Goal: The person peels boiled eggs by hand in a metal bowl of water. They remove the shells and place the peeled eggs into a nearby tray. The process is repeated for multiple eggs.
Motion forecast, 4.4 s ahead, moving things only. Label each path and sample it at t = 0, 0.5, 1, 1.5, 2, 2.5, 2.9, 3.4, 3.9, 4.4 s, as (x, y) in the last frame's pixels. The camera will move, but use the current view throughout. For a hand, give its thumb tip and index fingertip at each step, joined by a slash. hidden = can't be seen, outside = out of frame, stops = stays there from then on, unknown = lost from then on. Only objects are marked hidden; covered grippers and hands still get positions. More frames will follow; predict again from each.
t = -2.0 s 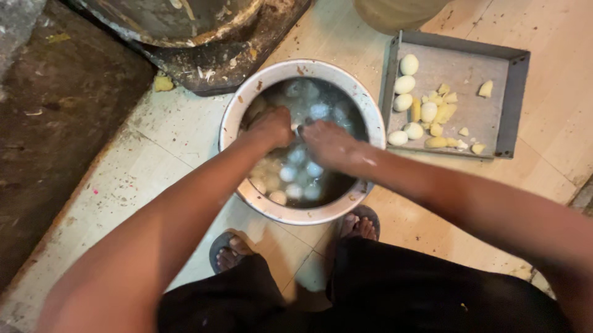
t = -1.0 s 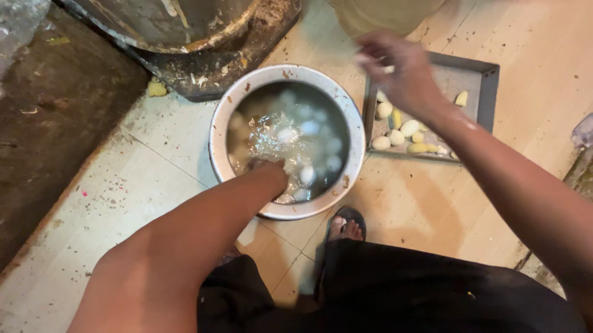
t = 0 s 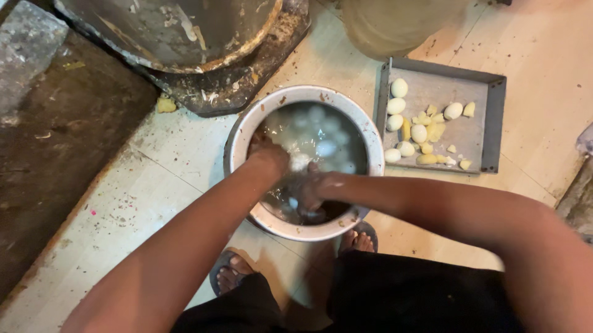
boiled egg: hidden (295, 204) (300, 150) (312, 146) (304, 136) (290, 171) (305, 157) (329, 135) (484, 88) (484, 88)
left hand: (276, 168)/(278, 162) (296, 144)/(302, 139) (297, 127)/(288, 120) (296, 141)/(305, 121) (280, 135)/(279, 118) (279, 178)/(284, 163) (268, 195)/(268, 181) (296, 199)/(302, 194) (293, 216)/(301, 210) (275, 116)/(268, 108)
right hand: (311, 214)/(302, 203) (286, 200)/(286, 208) (287, 171)/(274, 140) (320, 136)/(311, 124) (330, 137)/(322, 125) (333, 165)/(310, 134) (306, 157)/(293, 134) (316, 154)/(309, 141) (426, 98)/(420, 80) (294, 171)/(298, 148)

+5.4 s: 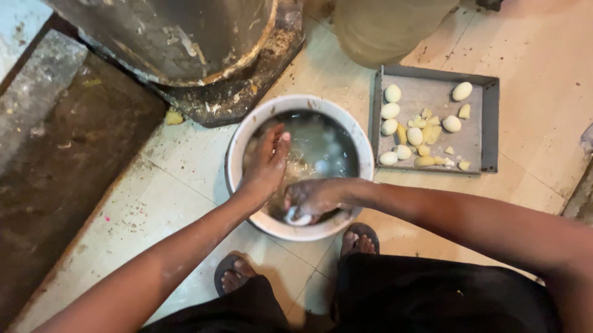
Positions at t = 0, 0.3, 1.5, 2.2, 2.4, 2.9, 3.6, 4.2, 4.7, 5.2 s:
boiled egg: (298, 216) (302, 143) (303, 141) (300, 140) (299, 139) (298, 139) (360, 122) (429, 104) stops
boiled egg: hidden hidden hidden hidden hidden hidden hidden (301, 147) (303, 214) (302, 162)
left hand: (287, 133)/(282, 125) (288, 138)/(293, 139) (305, 155)/(301, 124) (284, 152)/(286, 143) (270, 167)/(269, 162) (290, 115)/(300, 138) (279, 198)/(288, 191) (284, 140)/(280, 126) (289, 143)/(288, 126) (289, 146)/(291, 146)
right hand: (299, 220)/(286, 205) (300, 151)/(293, 136) (318, 146)/(310, 131) (317, 168)/(315, 152) (308, 175)/(304, 166) (299, 167)/(309, 139) (409, 118)/(424, 97) (296, 160)/(289, 139) (310, 220)/(296, 219) (298, 148)/(290, 150)

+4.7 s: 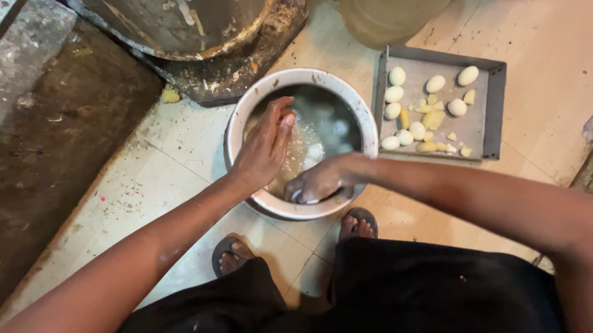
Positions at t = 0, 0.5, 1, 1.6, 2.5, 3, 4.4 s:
boiled egg: (302, 196) (301, 141) (304, 127) (344, 101) (397, 65) (457, 109) (457, 109)
left hand: (288, 121)/(287, 105) (288, 127)/(291, 128) (300, 140)/(305, 118) (268, 175)/(269, 165) (290, 176)/(311, 149) (277, 187)/(300, 178) (278, 158)/(288, 153)
right hand: (309, 203)/(294, 202) (297, 128)/(289, 131) (314, 111)/(307, 112) (318, 146)/(317, 136) (386, 80)/(391, 61) (321, 126)/(312, 128) (293, 211)/(287, 210)

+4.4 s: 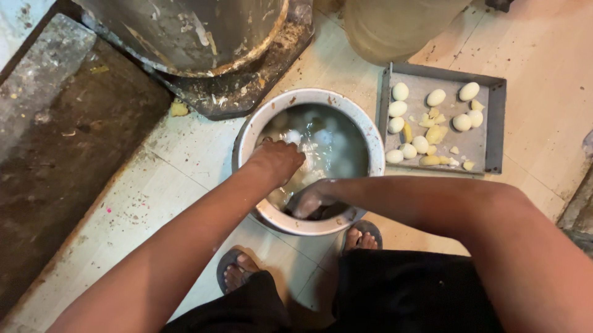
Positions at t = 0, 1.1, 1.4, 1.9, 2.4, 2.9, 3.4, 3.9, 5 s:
boiled potato piece: hidden (299, 146) (300, 144) (304, 143) (305, 147) (299, 144) (299, 150) (279, 141) hidden
left hand: (284, 170)/(294, 165) (287, 124)/(307, 133) (287, 127)/(303, 133) (305, 123)/(318, 130) (313, 142)/(324, 127) (298, 122)/(319, 126) (286, 105)/(327, 132) (258, 96)/(300, 139) (311, 107)/(305, 147)
right hand: (298, 222)/(291, 221) (312, 169)/(312, 157) (306, 175)/(309, 159) (318, 162)/(317, 148) (355, 107)/(348, 105) (343, 119)/(339, 112) (321, 152)/(315, 142) (331, 159)/(327, 147) (326, 136)/(313, 141)

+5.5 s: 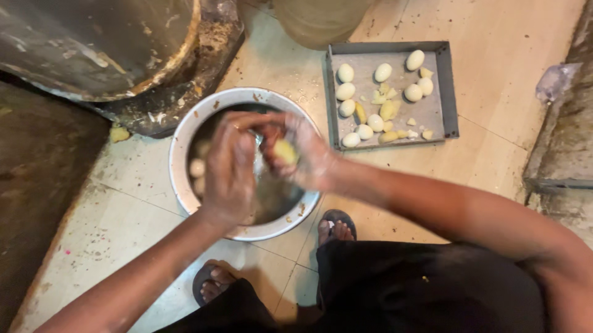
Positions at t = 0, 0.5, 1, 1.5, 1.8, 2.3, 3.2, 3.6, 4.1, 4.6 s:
boiled potato piece: (285, 152) (334, 127) (377, 104) stops
boiled egg: hidden hidden hidden hidden (267, 161) (259, 220) (236, 147) (232, 146) (232, 139) (237, 139)
left hand: (249, 138)/(266, 121) (240, 150)/(238, 132) (245, 154)/(244, 142) (251, 166)/(253, 154) (254, 151)/(256, 134) (241, 155)/(243, 147) (245, 159)/(235, 127) (218, 138)/(238, 138) (243, 139)/(240, 134) (236, 168)/(244, 152)
right hand: (273, 112)/(268, 125) (315, 90)/(312, 81) (259, 163)/(260, 157) (275, 180)/(277, 175) (260, 168)/(259, 156) (247, 212)/(248, 214) (240, 135)/(243, 138) (238, 149)/(236, 137) (253, 135)/(254, 121) (267, 146)/(266, 142)

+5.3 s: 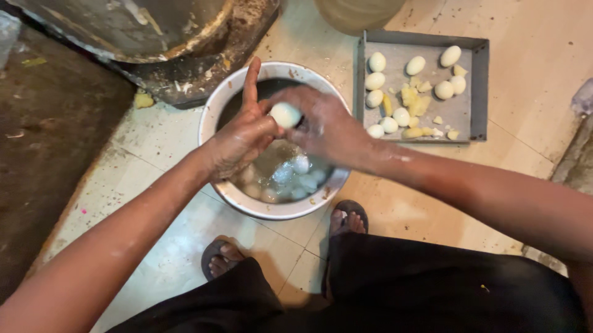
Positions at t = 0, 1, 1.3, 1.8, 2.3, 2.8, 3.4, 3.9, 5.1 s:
boiled egg: (284, 115) (400, 92) stops
boiled egg: hidden hidden hidden (292, 166) (288, 190) (284, 190) (277, 123) stops
left hand: (278, 129)/(255, 60) (258, 163)/(270, 147) (260, 185)/(268, 175) (267, 176)/(269, 169) (267, 143)/(273, 112) (268, 121)/(267, 112) (269, 121)/(279, 112) (261, 117)/(274, 107) (273, 119)/(275, 103)
right hand: (287, 137)/(275, 107) (309, 194)/(301, 192) (302, 204)/(294, 201) (296, 182)/(284, 173) (285, 199)/(275, 201) (271, 183)/(269, 187) (284, 117)/(275, 113) (282, 113)/(277, 104) (298, 122)/(286, 115)

